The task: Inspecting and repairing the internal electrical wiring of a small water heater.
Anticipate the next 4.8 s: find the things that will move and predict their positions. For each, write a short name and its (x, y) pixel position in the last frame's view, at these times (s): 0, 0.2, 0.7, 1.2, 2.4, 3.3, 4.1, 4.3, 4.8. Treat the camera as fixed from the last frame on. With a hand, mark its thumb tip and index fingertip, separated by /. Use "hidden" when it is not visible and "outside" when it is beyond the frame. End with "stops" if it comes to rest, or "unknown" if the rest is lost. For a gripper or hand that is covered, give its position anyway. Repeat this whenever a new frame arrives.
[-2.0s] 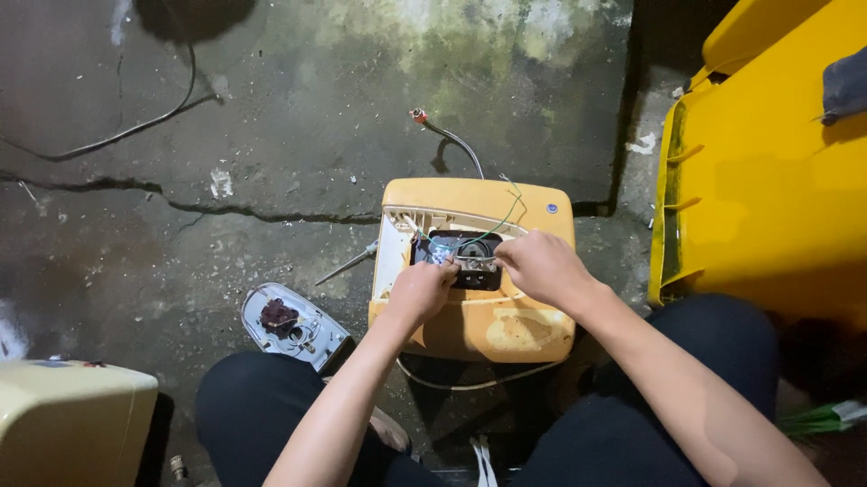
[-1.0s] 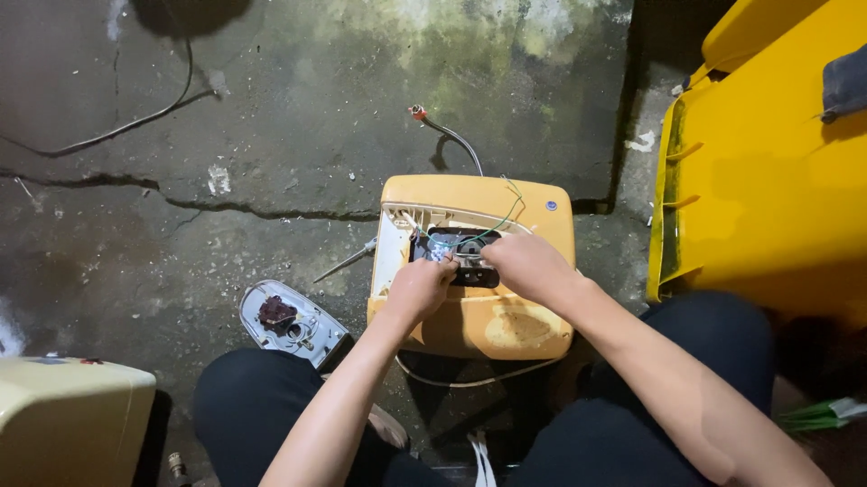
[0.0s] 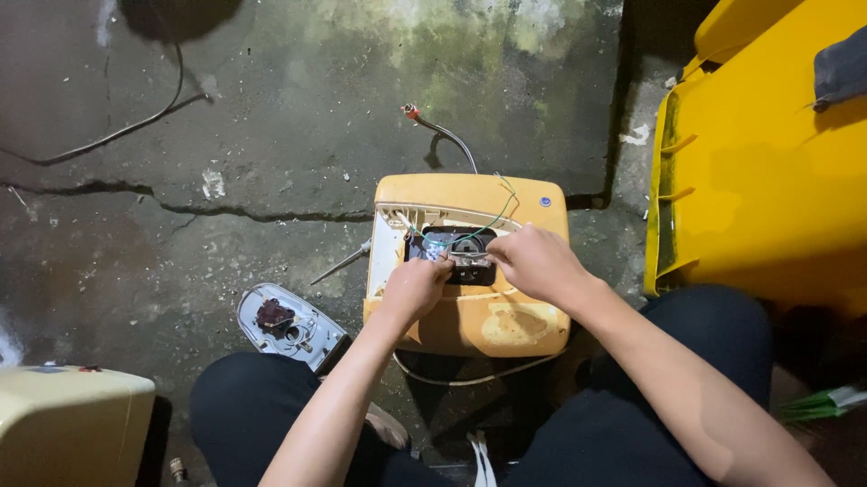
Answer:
right hand: (499, 259)/(493, 259) (496, 258)/(490, 260) (498, 254)/(496, 265) (496, 249)/(492, 264) (492, 254)/(486, 257) (504, 241)/(494, 256) (493, 260)/(488, 256) (497, 260)/(492, 265) (494, 252)/(490, 262)

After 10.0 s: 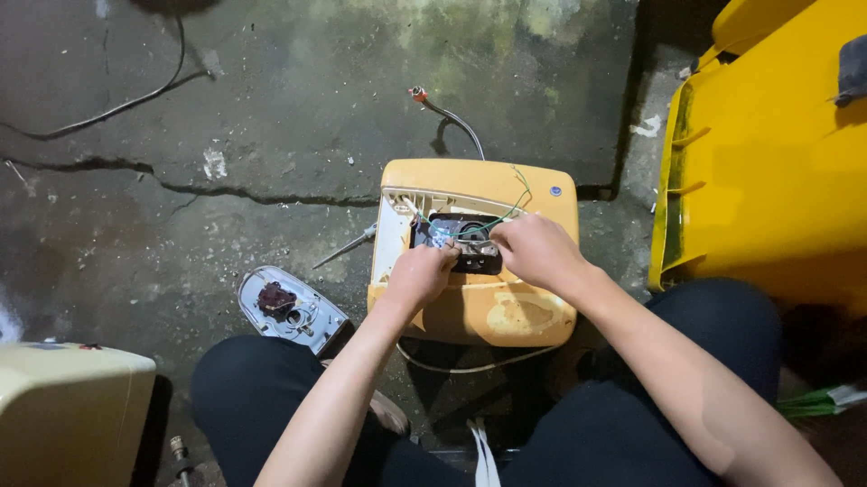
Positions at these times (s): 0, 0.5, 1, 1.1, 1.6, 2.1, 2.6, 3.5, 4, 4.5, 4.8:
right hand: (502, 243)/(500, 247) (510, 237)/(502, 249) (503, 247)/(495, 248) (504, 248)/(496, 249) (495, 240)/(495, 252) (497, 238)/(489, 255) (504, 243)/(500, 240) (500, 237)/(501, 241) (492, 244)/(487, 243) (491, 240)/(489, 240) (486, 217)/(497, 234)

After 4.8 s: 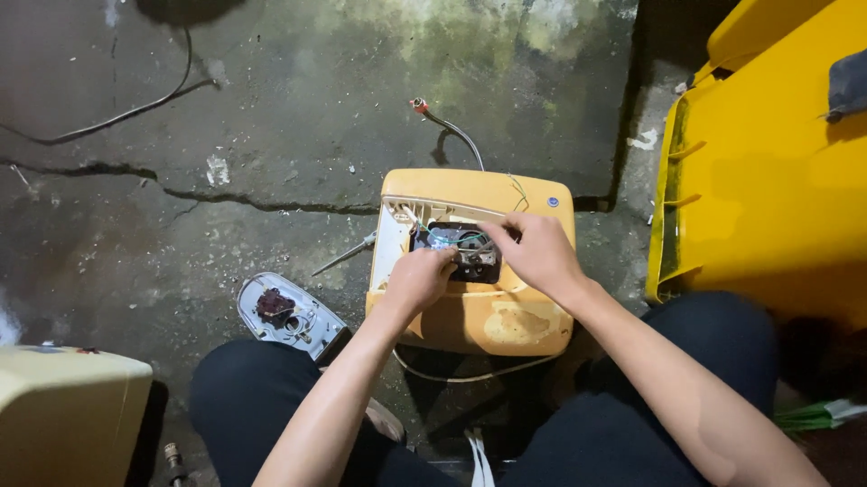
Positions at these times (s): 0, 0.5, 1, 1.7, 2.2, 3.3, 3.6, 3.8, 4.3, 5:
right hand: (485, 227)/(496, 243) (495, 235)/(488, 233) (496, 220)/(504, 230) (494, 219)/(508, 234) (483, 235)/(483, 237) (498, 238)/(504, 239) (497, 243)/(493, 242) stops

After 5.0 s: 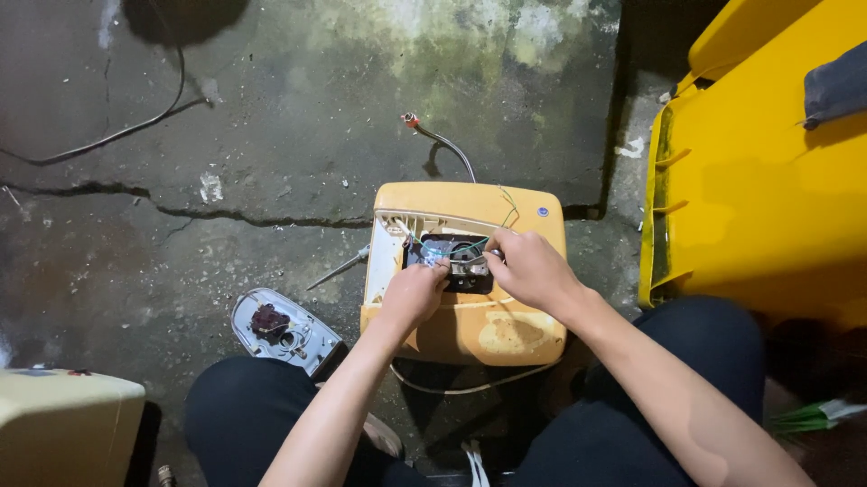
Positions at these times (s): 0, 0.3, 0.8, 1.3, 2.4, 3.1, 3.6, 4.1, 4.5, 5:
L-shaped metal socket wrench: (484, 257) (483, 257) (473, 259) (477, 262) (485, 265) (474, 264) (491, 254) (495, 247) (500, 258) (479, 355)
left hand: (441, 284)/(444, 273) (442, 284)/(444, 274) (442, 284)/(445, 273) (442, 285)/(446, 272) (443, 285)/(447, 273) (442, 285)/(444, 275) (445, 279)/(447, 269) (458, 275)/(458, 253) (477, 285)/(479, 278) (450, 334)/(446, 342)
right hand: (491, 257)/(492, 259) (492, 257)/(494, 258) (491, 250)/(483, 263) (485, 256)/(478, 265) (490, 265)/(495, 265) (498, 258)/(487, 267) (505, 252)/(497, 249) (520, 229)/(513, 230) (528, 227)/(520, 235) (527, 269)/(533, 272)

